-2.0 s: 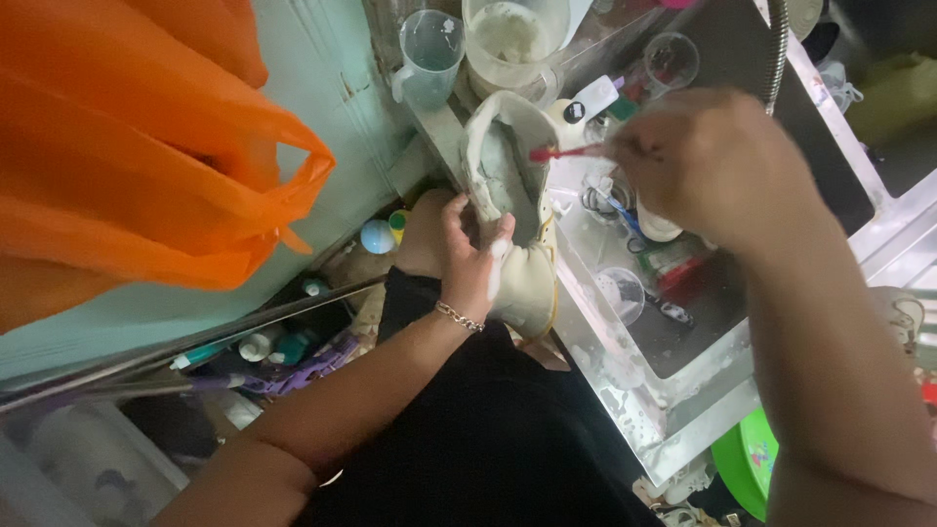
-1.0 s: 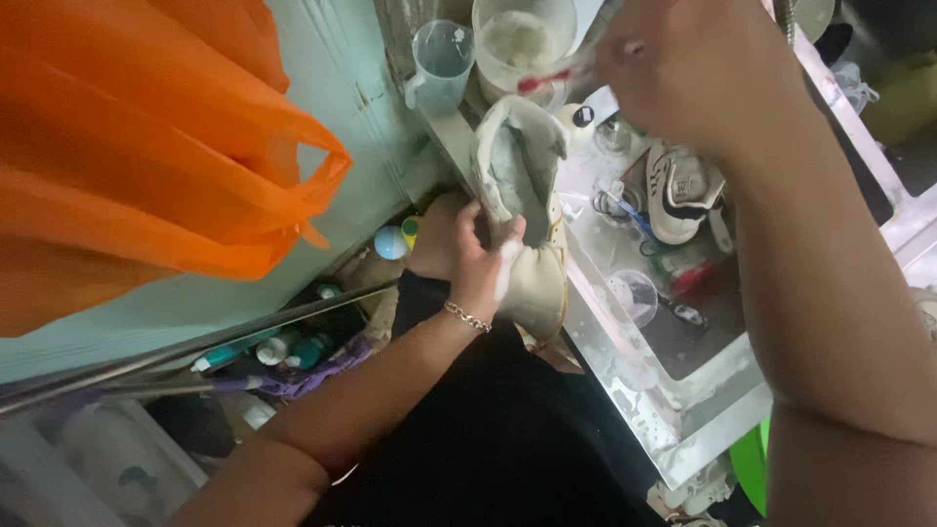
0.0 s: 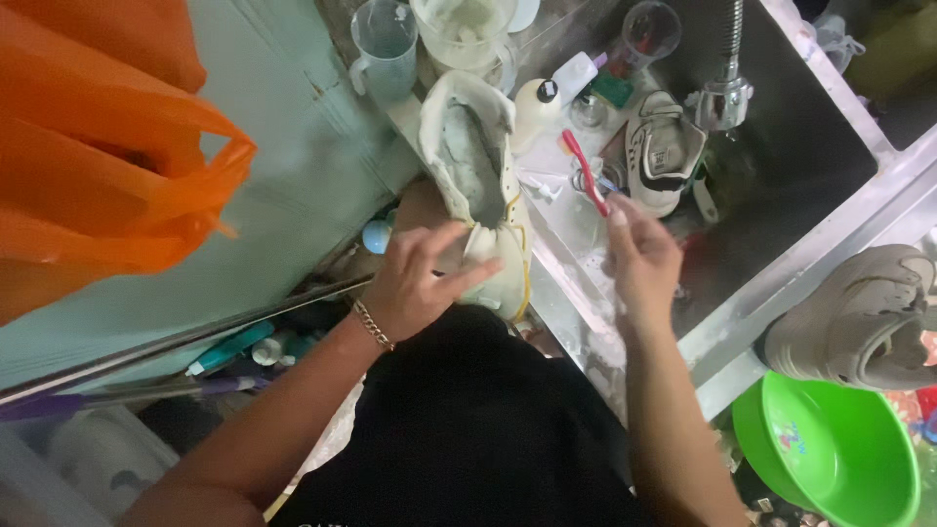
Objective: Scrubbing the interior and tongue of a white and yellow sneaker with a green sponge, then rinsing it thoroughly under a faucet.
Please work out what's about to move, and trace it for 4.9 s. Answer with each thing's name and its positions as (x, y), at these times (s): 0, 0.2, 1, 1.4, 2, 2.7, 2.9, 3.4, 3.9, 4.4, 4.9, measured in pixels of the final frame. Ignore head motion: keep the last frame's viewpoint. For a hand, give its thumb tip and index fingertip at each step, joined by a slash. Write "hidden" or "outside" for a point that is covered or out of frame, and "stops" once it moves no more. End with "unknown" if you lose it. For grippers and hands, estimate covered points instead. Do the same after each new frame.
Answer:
red toothbrush: (587, 173) (598, 187) (569, 153) (513, 156) (537, 148) outside (483, 18) (537, 128) (504, 210) (519, 225) (516, 215)
left hand: (472, 265)/(491, 259) (464, 242)/(483, 246) (443, 182)/(447, 157) (473, 221)/(473, 165) (458, 165)/(449, 145) (452, 146)/(450, 131) (448, 143)/(447, 131) stops
right hand: (616, 215)/(615, 201) (616, 237)/(619, 214) (499, 229)/(541, 180) (497, 233)/(505, 187) (508, 221)/(526, 185) (532, 4)/(525, 6) (524, 9)/(523, 20) (578, 162)/(571, 158) (529, 234)/(531, 224) (544, 246)/(543, 237) (542, 242)/(542, 233)

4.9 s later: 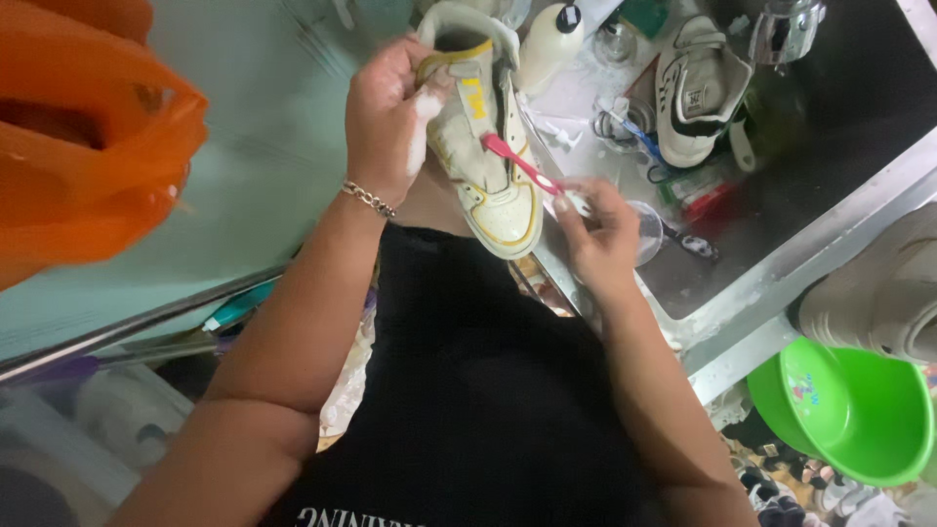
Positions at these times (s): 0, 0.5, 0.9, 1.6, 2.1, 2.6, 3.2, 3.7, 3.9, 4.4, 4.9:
red toothbrush: (530, 171) (515, 181) (493, 140) outside outside outside (495, 115) (488, 111) (488, 151) (509, 128) (607, 49)
left hand: (452, 83)/(448, 77) (451, 83)/(448, 72) (443, 81)/(459, 64) (441, 81)/(465, 64) (442, 78)/(466, 64) (436, 79)/(462, 56) (441, 78)/(471, 48) (434, 77)/(468, 49) (433, 79)/(467, 51) (439, 81)/(469, 51) (446, 75)/(477, 54)
right hand: (559, 203)/(559, 193) (542, 203)/(544, 193) (536, 178)/(535, 168) outside outside outside (531, 165)/(531, 150) (524, 167)/(525, 168) (520, 192)/(522, 197) (541, 181)/(546, 186) (623, 117)/(620, 122)

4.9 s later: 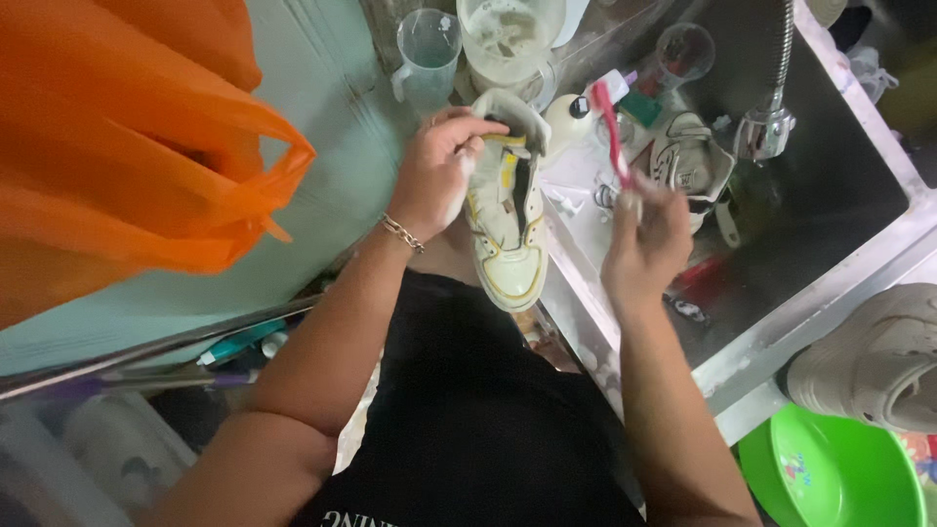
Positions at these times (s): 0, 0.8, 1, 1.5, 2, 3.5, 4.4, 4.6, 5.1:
red toothbrush: (613, 139) (569, 30) (580, 76) (533, 177) (533, 200) (516, 38) (553, 186) (544, 181) (535, 185)
left hand: (479, 148)/(507, 134) (470, 148)/(487, 134) (467, 152)/(483, 141) (466, 152)/(481, 147) (466, 149)/(485, 144) (475, 141)/(491, 139) (485, 138)/(499, 132) (478, 140)/(495, 132) (482, 141)/(499, 139)
right hand: (626, 193)/(623, 197) (598, 43)/(583, 36) (615, 131)/(605, 118) (553, 215)/(551, 202) (554, 224)/(556, 219) (547, 28)/(556, 44) (570, 228)/(571, 213) (560, 221)/(563, 209) (555, 221)/(558, 216)

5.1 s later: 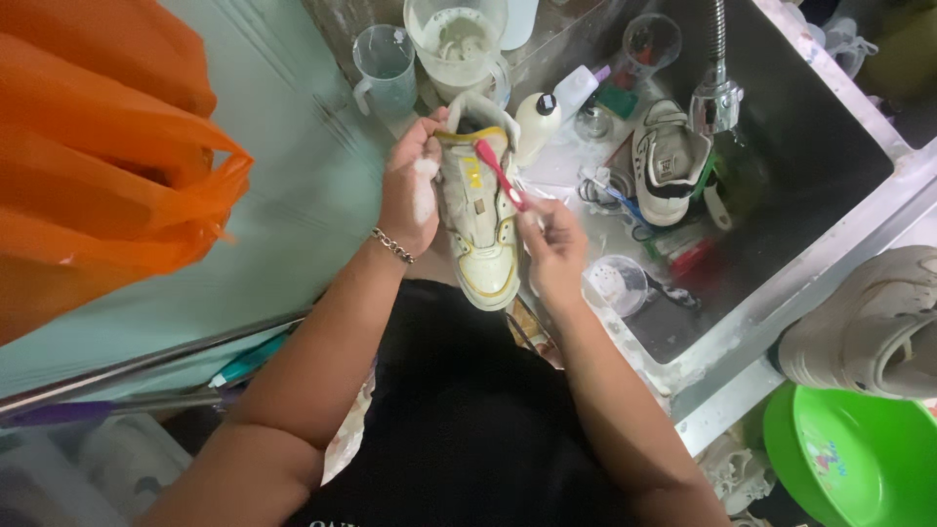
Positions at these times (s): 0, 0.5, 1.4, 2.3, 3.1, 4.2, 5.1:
white and yellow sneaker: (480, 203) (485, 205) (481, 203) (481, 199) (482, 203) (480, 216) (585, 179)
red toothbrush: (502, 179) (532, 59) (541, 133) (508, 179) (509, 188) (693, 334) (716, 335)
left hand: (443, 140)/(458, 136) (445, 145)/(457, 128) (439, 134)/(454, 117) (442, 140)/(457, 120) (447, 146)/(462, 129) (442, 156)/(440, 180) (612, 123)/(594, 117)
right hand: (525, 212)/(527, 207) (556, 107)/(559, 95) (582, 165)/(572, 156) (548, 199)/(542, 195) (545, 200)/(540, 196) (695, 372)/(699, 363) (715, 375)/(716, 364)

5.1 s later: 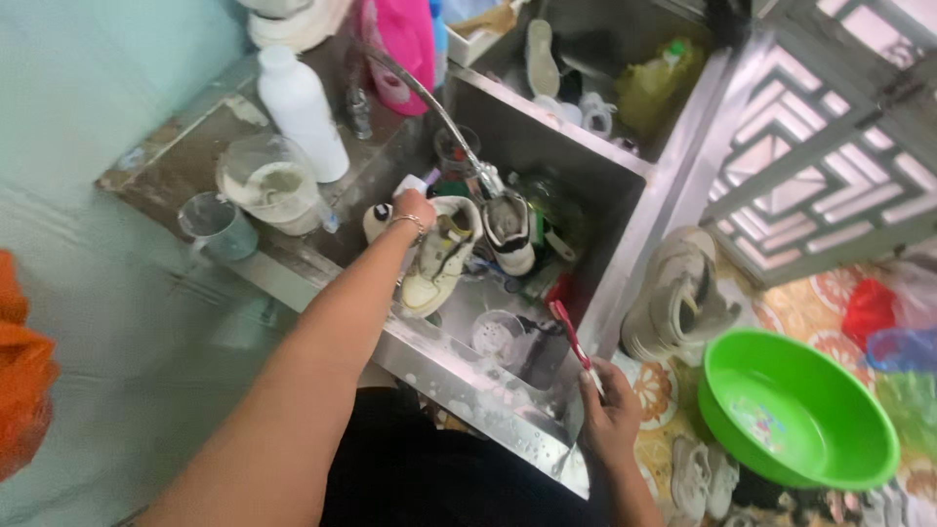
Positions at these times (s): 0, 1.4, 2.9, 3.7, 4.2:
red toothbrush: (575, 344) (588, 351) (542, 322) (624, 291) (641, 293)
left hand: (438, 208)/(425, 207) (364, 273)/(362, 272) (367, 279)/(364, 279) (370, 280)/(368, 284) (369, 283)/(367, 288)
right hand: (588, 379)/(587, 369) (601, 378)/(587, 384) (558, 342)/(559, 341) (592, 324)/(598, 336) (641, 342)/(623, 365)

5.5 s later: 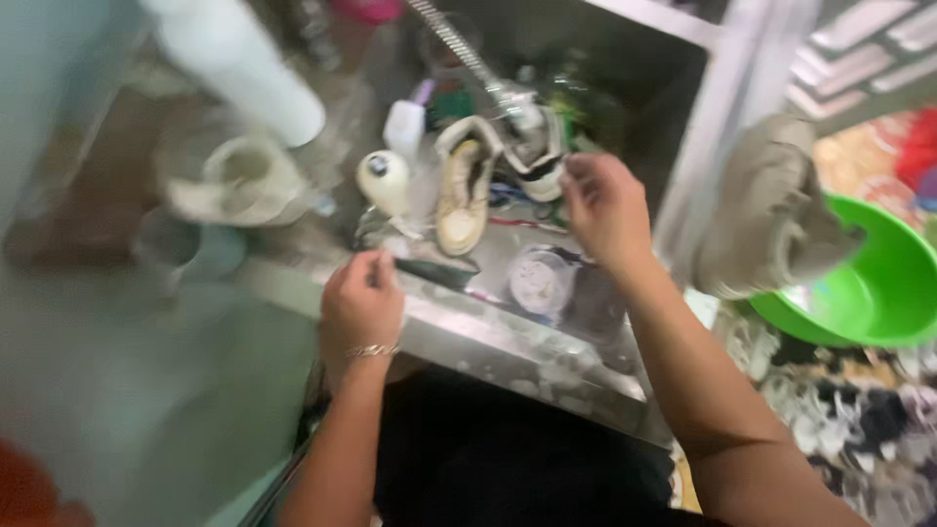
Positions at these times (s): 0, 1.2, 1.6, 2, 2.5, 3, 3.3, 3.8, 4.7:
dirty off-white sneaker: (769, 208) (674, 302) (670, 306) (657, 288) (680, 306) (706, 318) (735, 298) (747, 208) (718, 149)
gray insole: hidden hidden hidden hidden hidden hidden hidden (543, 285) (506, 244)
left hand: (384, 260)/(384, 263) (658, 408)/(625, 404) (676, 351)/(654, 342) (635, 358)/(632, 323) (674, 344)/(659, 316) (683, 391)/(695, 357) (720, 353)/(721, 346) (534, 324)/(509, 239) (529, 280)/(485, 244)
right hand: (566, 185)/(571, 177) (758, 358)/(754, 380) outside (911, 384)/outside (718, 359)/(719, 304) (679, 393)/(706, 353) (702, 367)/(716, 326) (784, 236)/(789, 225) (665, 214)/(705, 210)

